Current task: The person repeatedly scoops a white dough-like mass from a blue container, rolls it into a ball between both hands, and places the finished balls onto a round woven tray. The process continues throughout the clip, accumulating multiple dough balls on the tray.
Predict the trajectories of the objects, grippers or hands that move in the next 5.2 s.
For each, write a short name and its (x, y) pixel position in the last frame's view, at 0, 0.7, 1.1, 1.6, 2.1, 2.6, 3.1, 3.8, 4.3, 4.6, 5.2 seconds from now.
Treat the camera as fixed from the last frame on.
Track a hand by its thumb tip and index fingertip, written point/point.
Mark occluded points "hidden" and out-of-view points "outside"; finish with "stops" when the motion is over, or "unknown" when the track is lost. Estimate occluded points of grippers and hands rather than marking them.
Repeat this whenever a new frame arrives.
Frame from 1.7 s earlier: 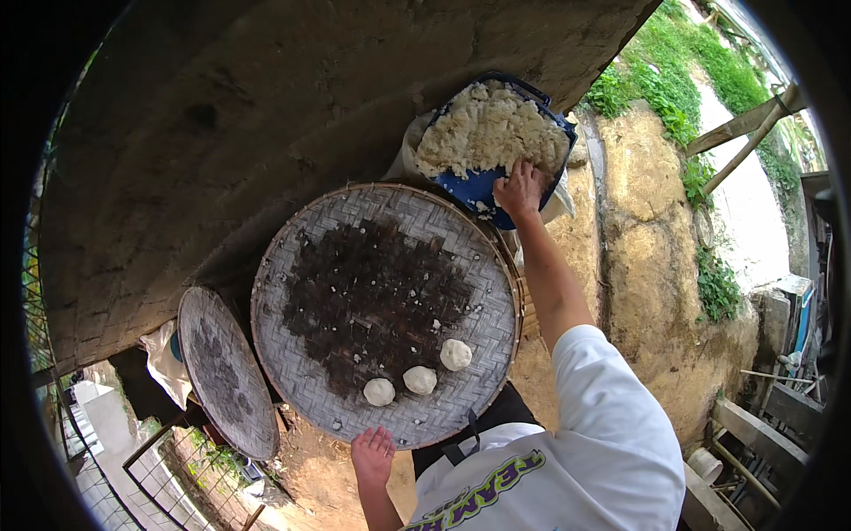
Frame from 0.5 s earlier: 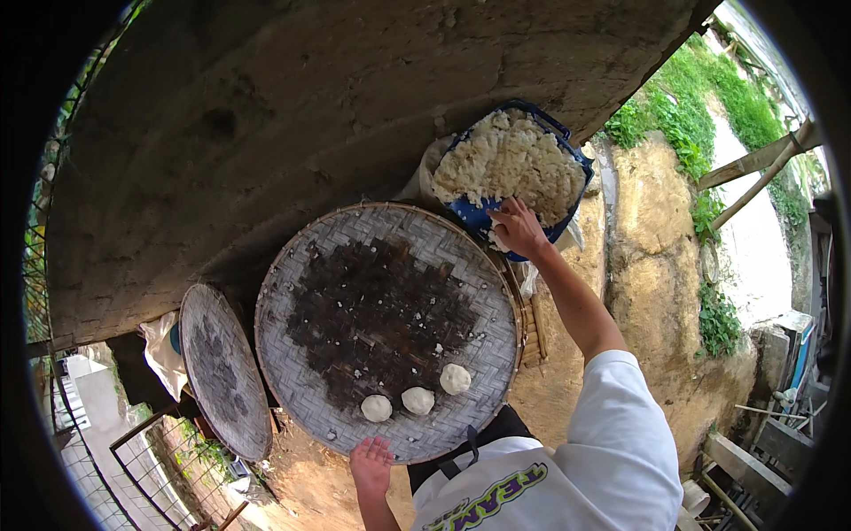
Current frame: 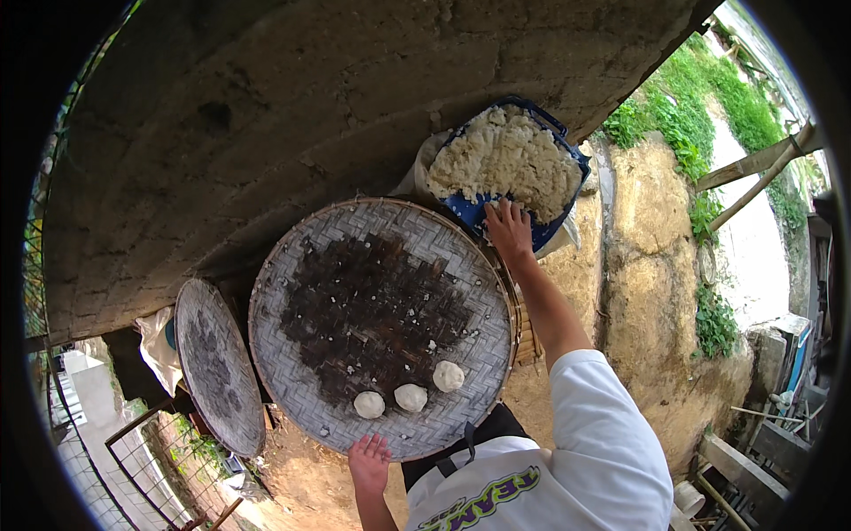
white dough ball: hidden hidden hidden hidden hidden (524, 218) (468, 284) (364, 447) (349, 464) (335, 489) (321, 482)
left hand: (352, 442)/(367, 437) (357, 446)/(372, 441) (359, 446)/(374, 441) (356, 446)/(371, 441) (358, 447)/(372, 440) (358, 451)/(372, 444) (378, 350)/(394, 328) (312, 428)/(349, 418) (285, 463)/(306, 432) (281, 478)/(314, 460) (273, 464)/(302, 453)
right hand: (485, 224)/(488, 204) (489, 206)/(508, 188) (485, 211)/(491, 193) (500, 208)/(506, 195) (492, 234)/(494, 218) (515, 204)/(517, 195) (491, 278)/(469, 270) (336, 487)/(334, 467) (336, 497)/(323, 468) (319, 514)/(308, 492) (312, 519)/(301, 497)

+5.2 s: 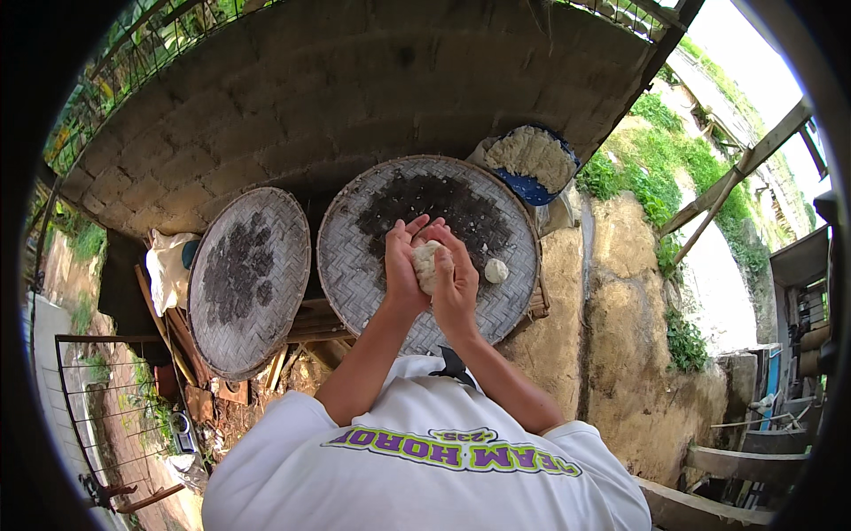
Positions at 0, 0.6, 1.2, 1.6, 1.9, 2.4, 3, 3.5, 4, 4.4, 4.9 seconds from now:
white dough ball: (425, 265) (436, 264) (406, 256) (395, 278) (381, 305) (401, 304) (396, 300) stops
left hand: (399, 222)/(429, 220) (425, 232)/(462, 230) (389, 222)/(432, 220) (373, 255)/(394, 263) (392, 298)/(385, 299) (403, 322)/(404, 302) (400, 300)/(395, 286) (363, 338)/(343, 324) (370, 433)/(348, 436) (377, 403)/(359, 401) (376, 405)/(363, 404)
right hand: (443, 247)/(432, 234) (431, 239)/(422, 228) (419, 237)/(414, 227) (402, 268)/(408, 243) (497, 308)/(493, 310) (530, 423)/(528, 427) (535, 378)/(534, 382) (548, 195)/(552, 188) (526, 188)/(535, 178) (518, 189)/(523, 182) (526, 195)/(526, 191)

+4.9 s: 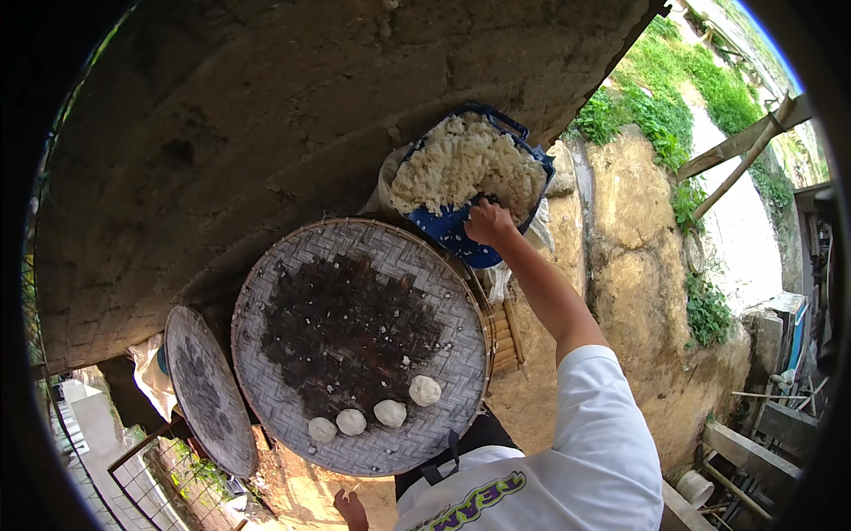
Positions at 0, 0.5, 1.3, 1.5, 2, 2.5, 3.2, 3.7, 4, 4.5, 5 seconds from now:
white dough ball: hidden (493, 217) (366, 427) (364, 441) (330, 479) (323, 484) (326, 495) (322, 485) (317, 494) (318, 485) (327, 472)
left hand: (350, 492)/(342, 488) (350, 482)/(341, 477) (327, 409)/(348, 389) (326, 422)/(351, 407) (297, 460)/(317, 455) (271, 470)/(297, 458) (268, 473)/(300, 470) (272, 467)/(302, 458) (269, 475)/(300, 473) (267, 476)/(292, 459) (288, 459)/(317, 454)
right hand: (473, 226)/(473, 214) (482, 213)/(488, 202) (370, 443)/(362, 412) (347, 468)/(333, 442) (323, 512)/(327, 503) (308, 519)/(300, 497) (304, 520)/(297, 500) (305, 510)/(297, 493) (305, 519)/(293, 500) (305, 504)/(293, 486) (313, 491)/(308, 480)

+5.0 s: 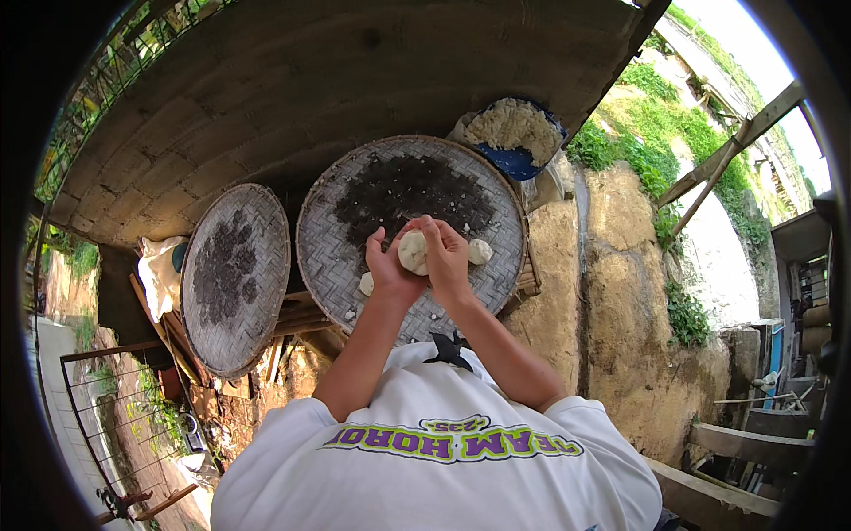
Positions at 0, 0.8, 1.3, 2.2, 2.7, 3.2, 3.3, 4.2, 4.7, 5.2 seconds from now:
white dough ball: (414, 252) (477, 224) (465, 223) stops
left hand: (384, 227)/(418, 221) (402, 244)/(413, 247) (390, 250)/(400, 253) (387, 290)/(395, 295) (390, 284)/(398, 291) (390, 290)/(400, 296) (389, 293)/(399, 299) (389, 301)/(398, 307) stops
right hand: (422, 224)/(411, 229) (465, 223)/(473, 220) (453, 243)/(461, 221) (500, 158)/(507, 147) (497, 163)/(500, 155) (504, 150)/(515, 145) (507, 146)/(518, 141) (494, 165)/(500, 155) stops

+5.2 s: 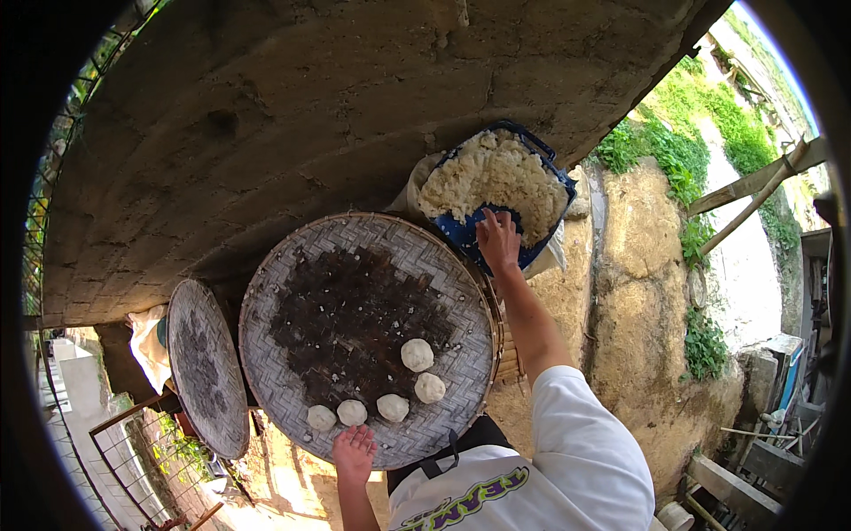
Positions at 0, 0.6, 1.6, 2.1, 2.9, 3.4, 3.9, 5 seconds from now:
white dough ball: (487, 234) (504, 229) (350, 434) (344, 464) (340, 444) (341, 457) (341, 479) (330, 476)
left hand: (341, 433)/(353, 429) (340, 433)/(352, 427) (300, 452)/(328, 449) (282, 479)/(311, 461) (282, 457)/(312, 452) (281, 469)/(308, 466) (282, 481)/(318, 483) (267, 479)/(308, 477)
right hand: (475, 231)/(483, 216) (502, 211)/(504, 208) (314, 494)/(311, 482) (303, 529)/(301, 518) (314, 503)/(308, 484) (315, 510)/(308, 492) outside/(303, 514) outside/(294, 525)

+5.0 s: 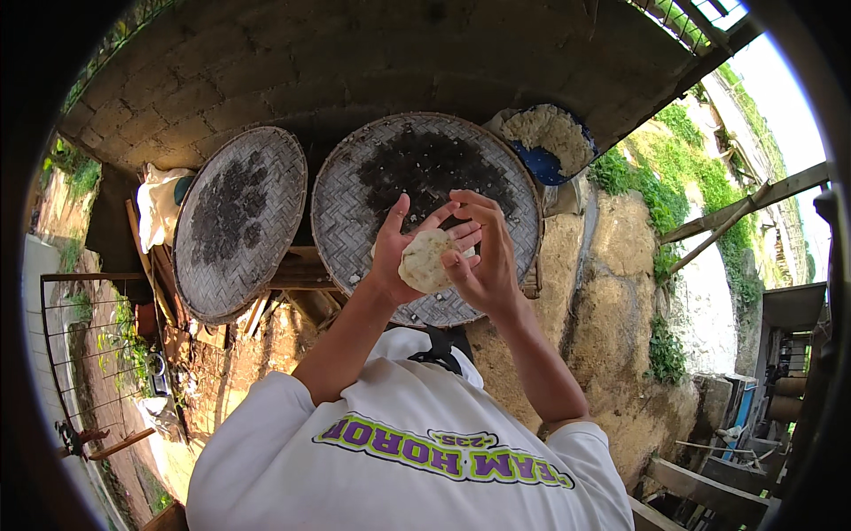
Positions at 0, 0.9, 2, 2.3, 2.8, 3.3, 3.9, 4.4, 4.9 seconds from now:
white dough ball: (428, 260) (441, 251) (423, 260) (419, 257) (457, 246) (445, 225) (444, 232) stops
left hand: (406, 200)/(456, 204) (416, 206)/(456, 211) (404, 220)/(443, 217) (399, 217)/(440, 211) (402, 238)/(421, 246) (312, 290)/(325, 292) (368, 332)/(374, 342) (380, 352)/(386, 359) (387, 335)/(391, 345)
right hand: (436, 250)/(453, 220) (461, 229)/(450, 209) (411, 263)/(418, 232) (402, 278)/(407, 233) (458, 227)/(453, 230) (445, 241)/(436, 219) (555, 158)/(572, 150) (536, 165)/(546, 164) (529, 169)/(537, 160)

